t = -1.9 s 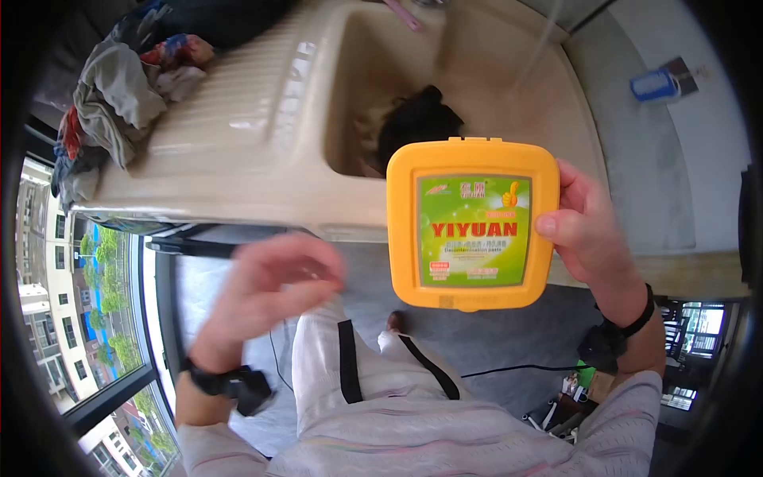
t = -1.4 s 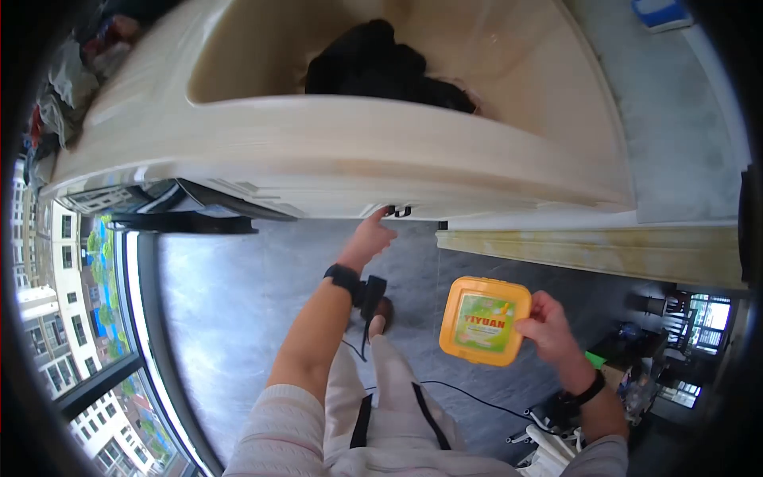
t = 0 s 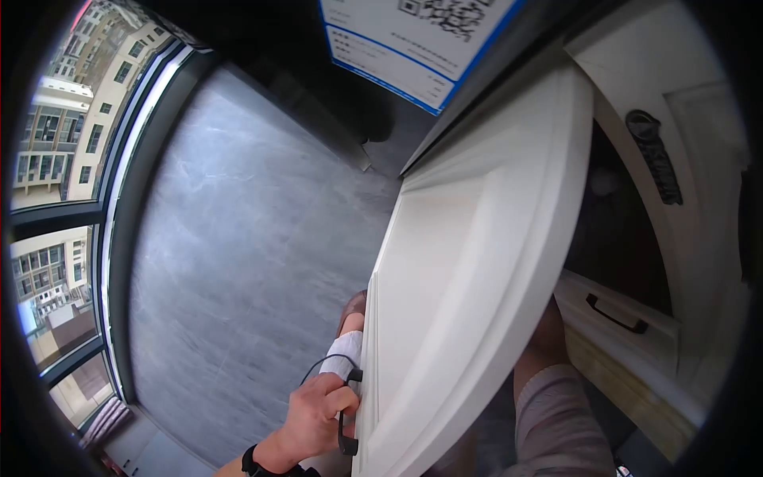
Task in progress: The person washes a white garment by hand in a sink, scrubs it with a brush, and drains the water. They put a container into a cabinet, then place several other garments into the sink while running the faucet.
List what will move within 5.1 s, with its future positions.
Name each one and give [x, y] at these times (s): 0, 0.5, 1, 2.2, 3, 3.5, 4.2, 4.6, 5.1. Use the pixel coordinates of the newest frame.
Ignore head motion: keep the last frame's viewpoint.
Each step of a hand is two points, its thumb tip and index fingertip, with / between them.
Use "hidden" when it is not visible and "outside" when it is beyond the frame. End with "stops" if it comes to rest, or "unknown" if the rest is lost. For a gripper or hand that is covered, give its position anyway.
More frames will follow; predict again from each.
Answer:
white cabinet door: [465, 274] [489, 291] [529, 263] hidden hidden hidden hidden hidden hidden
left hand: [355, 421]/[347, 410] [489, 442]/[498, 407] [564, 418]/[563, 368] unknown
right hand: [481, 209]/[482, 202] [520, 372]/[521, 361] [603, 474]/[609, 456] unknown

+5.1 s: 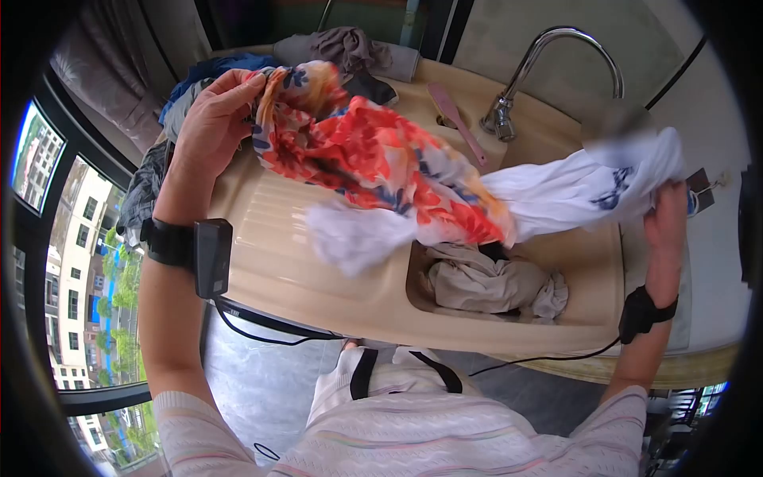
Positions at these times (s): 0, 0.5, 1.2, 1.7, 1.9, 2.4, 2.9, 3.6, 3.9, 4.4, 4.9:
red floral garment: [376, 155] [327, 124] [358, 158] [487, 236] [521, 264] [508, 267] stops
white garment with blue print: [554, 197] [587, 170] [510, 216] [458, 218] [437, 219] [437, 219] [437, 219] [437, 219] hidden hidden hidden
light grey shorts: [185, 110] [185, 110] [185, 110] [185, 110] [191, 115] [171, 56] [384, 84] [519, 227] [482, 251] stops
charcoal black garment: [370, 87] [370, 87] [370, 87] [370, 87] [370, 87] [370, 87] [370, 87] [308, 113] [285, 96] [428, 148] [592, 224]
left hand: [256, 75]/[258, 82] [204, 32]/[237, 14] [333, 95]/[344, 90] [315, 158]/[318, 132] [214, 143]/[209, 116] [124, 58]/[138, 47] [496, 163]/[493, 69] [293, 141]/[291, 102] [255, 75]/[257, 71] [388, 71]/[400, 71] [614, 205]/[609, 189]
right hand: [651, 173]/[645, 147] [707, 158]/[698, 144] [570, 228]/[575, 180] [605, 239]/[601, 221] [603, 264]/[599, 240] [563, 263]/[562, 240] [515, 135]/[501, 112] [517, 245]/[512, 239] [489, 227]/[484, 215] [514, 145]/[507, 139] [609, 223]/[618, 190]

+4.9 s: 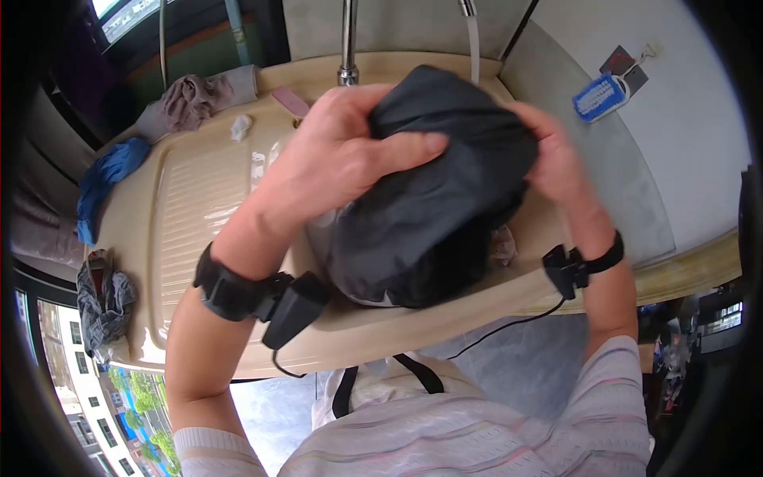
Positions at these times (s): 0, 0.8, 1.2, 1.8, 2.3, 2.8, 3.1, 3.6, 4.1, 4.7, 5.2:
charcoal black garment: [429, 191] [540, 215] [486, 219] [473, 227] [335, 269] [376, 258] [376, 265] stops
blue-grey striped strappy garment: [105, 298] [105, 298] [105, 298] [105, 298] [100, 300] [89, 301] [69, 311] [150, 264] [249, 240] [303, 220] [421, 188]
plain grey-blue garment: hidden hidden hidden hidden hidden hidden hidden [75, 334] [83, 308] [77, 284] [79, 257]
white garment with red trim: [113, 351] [113, 351] [113, 351] [113, 351] [113, 351] [110, 329] [101, 328] [105, 299] [157, 296] stops
left hand: [446, 152]/[445, 127] [383, 282]/[387, 252] [390, 216]/[384, 213] [342, 201]/[343, 182] [127, 317]/[103, 287] [63, 320]/[63, 313] [53, 321]/[55, 313] [129, 302]/[117, 288] [97, 320]/[81, 310] [66, 304]/[68, 296] unknown
right hand: [486, 164]/[484, 115] [616, 186]/[608, 170] [524, 231]/[492, 194] [488, 213]/[479, 198] [369, 265]/[338, 219] [369, 247]/[347, 221] [359, 247]/[346, 222] [248, 273]/[241, 248] [210, 254]/[205, 241] [284, 241]/[259, 221] [435, 200]/[414, 181]

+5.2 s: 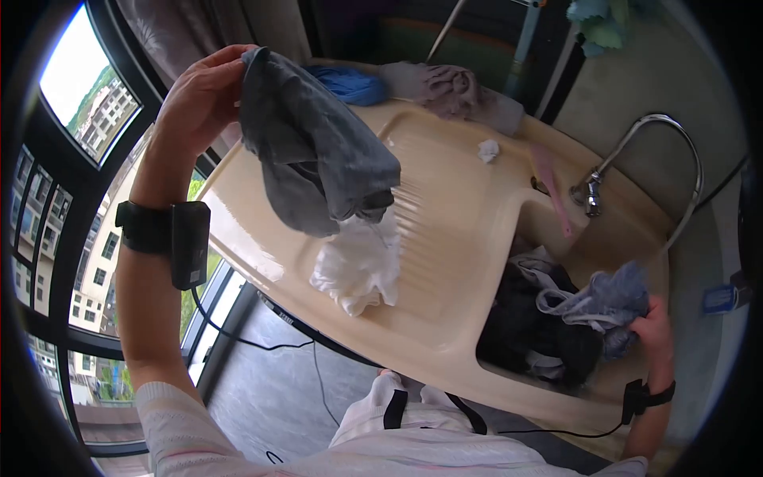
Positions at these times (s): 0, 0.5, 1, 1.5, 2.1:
plain grey-blue garment: [316, 149] [610, 274] [648, 320] [671, 337] [638, 347]
white garment with red trim: [358, 262] [358, 262] [358, 262] [358, 262] [377, 227]
left hand: [241, 53]/[262, 50] [593, 202]/[593, 204] [567, 262]/[566, 256] [628, 276]/[642, 256] [390, 266]/[364, 212]
right hand: [622, 324]/[620, 304] [584, 298]/[579, 263] [669, 301]/[664, 287] [673, 332]/[676, 303] [652, 345]/[655, 329]

